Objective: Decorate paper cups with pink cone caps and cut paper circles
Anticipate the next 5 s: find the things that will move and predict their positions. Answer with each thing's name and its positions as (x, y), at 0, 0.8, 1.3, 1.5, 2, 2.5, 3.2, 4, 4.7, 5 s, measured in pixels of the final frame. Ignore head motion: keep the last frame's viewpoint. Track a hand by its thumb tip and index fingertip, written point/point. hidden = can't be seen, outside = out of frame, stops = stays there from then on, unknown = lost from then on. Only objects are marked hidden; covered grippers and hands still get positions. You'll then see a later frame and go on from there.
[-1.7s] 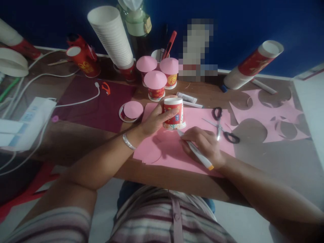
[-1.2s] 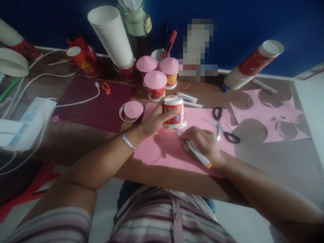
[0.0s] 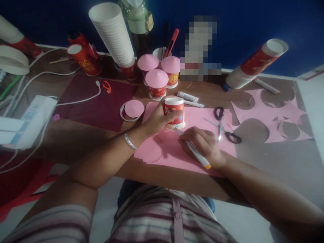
red patterned paper cup: (175, 112) (173, 112) (173, 113) (173, 112) (173, 112) (171, 107) (171, 106) (172, 106) (173, 109) (174, 109)
white marker with orange end: (195, 151) (196, 145) (207, 76) (204, 77) (211, 71) (188, 130) (201, 161) (199, 153) (198, 148) (197, 148)
left hand: (184, 112)/(178, 105) (181, 108)/(177, 104) (180, 107)/(178, 104) (179, 107)/(178, 105) (178, 108)/(177, 104) (176, 102)/(172, 106) (174, 107)/(175, 102) (171, 106)/(178, 100) (177, 110)/(180, 104) (178, 111)/(181, 104)
right hand: (182, 138)/(182, 141) (186, 140)/(181, 139) (209, 77)/(201, 72) (203, 78)/(198, 74) (210, 73)/(203, 67) (185, 126)/(177, 124) (186, 145)/(182, 142) (185, 140)/(184, 141) (186, 135)/(184, 136) (185, 136)/(183, 137)

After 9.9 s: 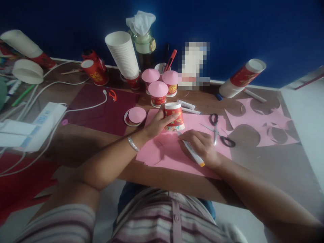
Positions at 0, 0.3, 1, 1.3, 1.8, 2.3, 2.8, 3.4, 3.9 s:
white marker with orange end: (191, 150) (190, 148) (190, 154) (190, 153) (189, 150) (188, 150) (189, 155) (195, 133) (197, 131)
left hand: (178, 115)/(177, 110) (179, 115)/(178, 110) (179, 114)/(174, 110) (180, 115)/(176, 108) (180, 116)/(175, 106) (180, 115)/(177, 107) (177, 112)/(176, 111) (173, 111)/(174, 110) (169, 105)/(181, 106)
right hand: (181, 139)/(180, 140) (181, 138)/(180, 140) (179, 143)/(178, 146) (179, 142)/(179, 143) (179, 141)/(178, 140) (179, 142)/(177, 141) (179, 147)/(176, 145) (186, 130)/(183, 129) (189, 127)/(187, 129)

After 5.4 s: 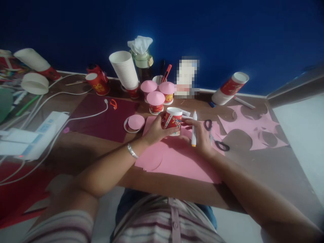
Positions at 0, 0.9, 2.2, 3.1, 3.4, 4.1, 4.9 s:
left hand: (180, 129)/(174, 116) (184, 139)/(179, 120) (173, 118)/(182, 119) (183, 133)/(181, 116) (181, 133)/(182, 118) (182, 135)/(182, 119) (181, 131)/(175, 114)
right hand: (181, 135)/(185, 123) (179, 133)/(186, 120) (179, 133)/(187, 116) (183, 130)/(188, 117) stops

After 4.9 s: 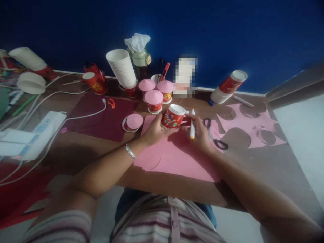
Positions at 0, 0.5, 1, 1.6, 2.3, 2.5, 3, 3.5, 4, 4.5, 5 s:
red patterned paper cup: (173, 117) (180, 125) (173, 123) (167, 117) (167, 120) (168, 120) (168, 119) (169, 121) (172, 121) (171, 121) (169, 120)
white marker with orange end: (193, 124) (193, 129) (194, 132) (206, 130) (189, 135) (191, 134) (201, 136) (190, 142) (185, 141) (187, 140) (192, 138)
left hand: (179, 130)/(173, 113) (177, 132)/(178, 111) (179, 132)/(177, 115) (166, 122)/(173, 114) (169, 123)/(173, 116) (175, 129)/(175, 114) (173, 124)/(173, 117) (179, 132)/(172, 115) (180, 133)/(173, 116) (180, 132)/(174, 115) (177, 129)/(174, 116)
right hand: (181, 128)/(184, 117) (184, 131)/(184, 119) (182, 130)/(183, 122) (194, 123)/(193, 121) (180, 134)/(178, 129) (179, 134)/(179, 125) (190, 130)/(186, 121) (180, 136)/(180, 134) (176, 136)/(175, 133) (180, 135)/(177, 132) (183, 132)/(181, 129)

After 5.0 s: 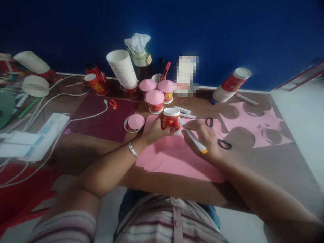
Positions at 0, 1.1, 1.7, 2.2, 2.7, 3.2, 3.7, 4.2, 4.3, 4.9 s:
white marker with orange end: (194, 138) (194, 140) (185, 146) (184, 144) (184, 145) (188, 141) (191, 140) (186, 145) (185, 145) (188, 141)
left hand: (178, 129)/(175, 116) (177, 128)/(175, 120) (181, 134)/(175, 114) (182, 135)/(176, 114) (182, 133)/(175, 114) (177, 128)/(173, 117) (177, 128)/(174, 119) (178, 131)/(172, 115) (179, 133)/(173, 114) (179, 128)/(172, 114)
right hand: (184, 132)/(183, 129) (184, 133)/(184, 133) (180, 140)/(175, 137) (181, 139)/(175, 135) (179, 140)/(174, 136) (183, 137)/(178, 133) (186, 134)/(181, 131) (181, 140)/(176, 137) (180, 140)/(176, 137) (183, 136)/(178, 132)

